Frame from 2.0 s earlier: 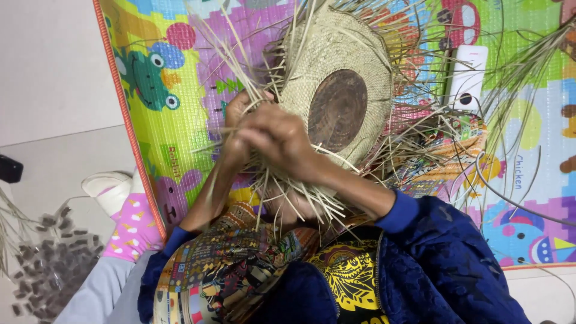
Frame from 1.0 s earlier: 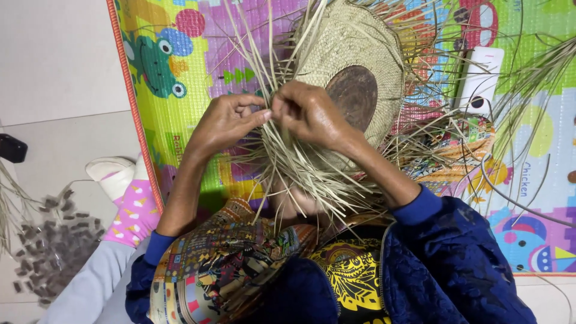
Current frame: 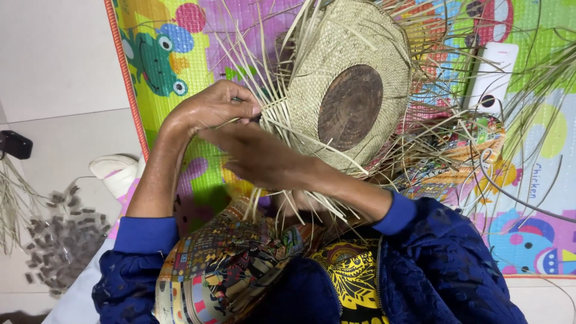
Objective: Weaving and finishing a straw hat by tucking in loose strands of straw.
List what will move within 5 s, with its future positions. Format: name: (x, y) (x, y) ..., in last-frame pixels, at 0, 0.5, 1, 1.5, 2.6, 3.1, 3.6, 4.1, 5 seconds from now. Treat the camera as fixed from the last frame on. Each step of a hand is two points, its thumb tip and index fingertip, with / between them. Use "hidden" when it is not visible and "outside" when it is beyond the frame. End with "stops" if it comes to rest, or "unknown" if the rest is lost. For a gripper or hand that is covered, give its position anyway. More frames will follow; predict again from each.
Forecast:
left hand: (257, 110)/(258, 112) (258, 111)/(261, 108) (264, 103)/(267, 102) (260, 102)/(260, 89) (262, 103)/(261, 96) (264, 108)/(260, 100) (263, 110)/(257, 100) (264, 104)/(258, 93) (266, 107)/(262, 94)
right hand: (232, 160)/(221, 145) (276, 102)/(278, 100) (277, 98)/(279, 95) (304, 115)/(305, 98) (282, 112)/(279, 102) (268, 107)/(266, 99) (258, 97)/(259, 91) (271, 115)/(270, 114) (269, 106)/(273, 104)

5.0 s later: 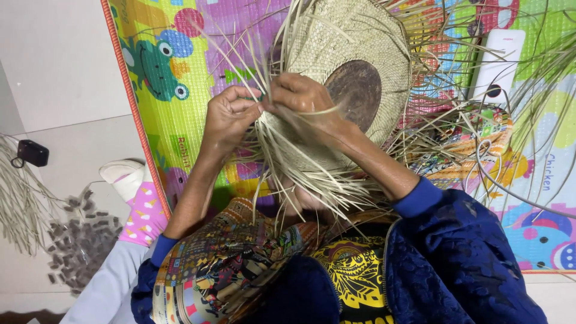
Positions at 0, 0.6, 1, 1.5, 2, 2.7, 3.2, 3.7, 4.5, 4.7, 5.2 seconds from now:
left hand: (262, 107)/(259, 94) (263, 106)/(263, 97) (263, 104)/(263, 98) (262, 98)/(263, 107) (264, 101)/(263, 95) (270, 101)/(271, 108) (268, 103)/(267, 95) (273, 92)/(272, 97) (273, 97)/(270, 100) (275, 102)/(273, 108) (273, 96)/(273, 88)
right hand: (266, 106)/(271, 103) (266, 100)/(268, 103) (262, 98)/(266, 93) (276, 112)/(274, 108) (270, 95)/(276, 88) (277, 94)/(273, 94) (277, 98)/(278, 99) (271, 73)/(270, 71) (282, 90)/(282, 92) (274, 65)/(272, 62) (286, 92)/(281, 89)

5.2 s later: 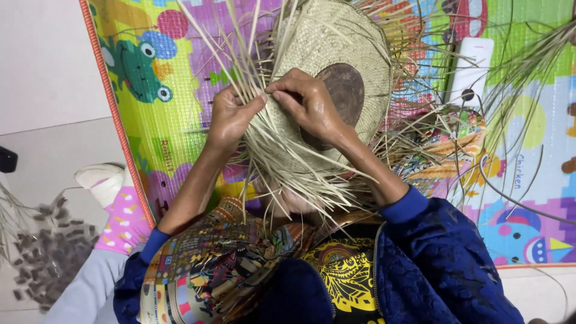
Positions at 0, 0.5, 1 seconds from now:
right hand: (275, 94)/(270, 91) (273, 95)/(271, 82) (265, 94)/(263, 81)

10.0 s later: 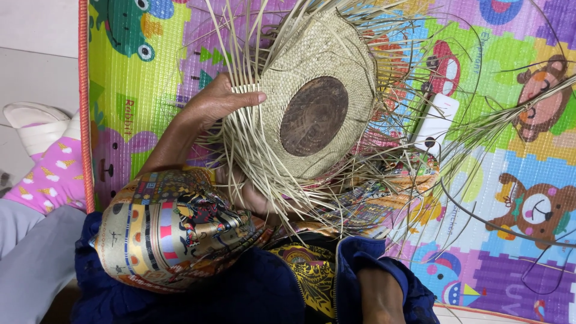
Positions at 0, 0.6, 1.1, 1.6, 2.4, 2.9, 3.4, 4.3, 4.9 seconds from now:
woven straw hat with dark round center: (311, 100) (311, 91) (305, 126) (333, 115) (333, 115) (333, 115) (333, 115) (319, 105) (325, 102)
single long straw strand: hidden hidden hidden hidden (320, 97) (235, 33) (282, 65) (260, 89) (265, 97)
left hand: (263, 99)/(232, 85) (225, 61)/(220, 68) (227, 61)/(213, 89) (220, 66)/(213, 65) (248, 86)/(245, 89) (28, 6)/(32, 4) (272, 50)/(263, 51) (228, 87)/(231, 83) (255, 109)/(253, 105)

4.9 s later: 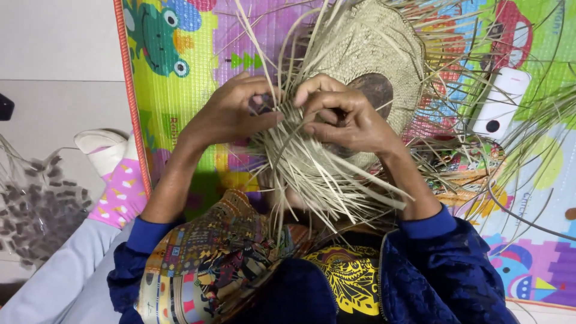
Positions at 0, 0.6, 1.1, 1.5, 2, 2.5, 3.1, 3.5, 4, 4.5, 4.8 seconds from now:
single long straw strand: (288, 101) (283, 95) (275, 101) (273, 97) (270, 96) (273, 96) (280, 94) stops
left hand: (279, 114)/(278, 108) (273, 98)/(265, 107) (251, 98)/(258, 104) (263, 100)/(259, 109) (233, 104)/(231, 105) (225, 90)/(223, 85) (272, 97)/(270, 96) (268, 93)/(268, 95) (269, 96)/(267, 101) stops
right hand: (304, 130)/(302, 125) (303, 98)/(293, 110) (284, 97)/(285, 100) (286, 92)/(291, 96) (289, 92)/(294, 100) (291, 93)/(299, 99) (287, 94)/(296, 94) (384, 60)/(391, 59) (301, 116)/(296, 112) (303, 107)/(304, 100) (302, 105)/(301, 104)

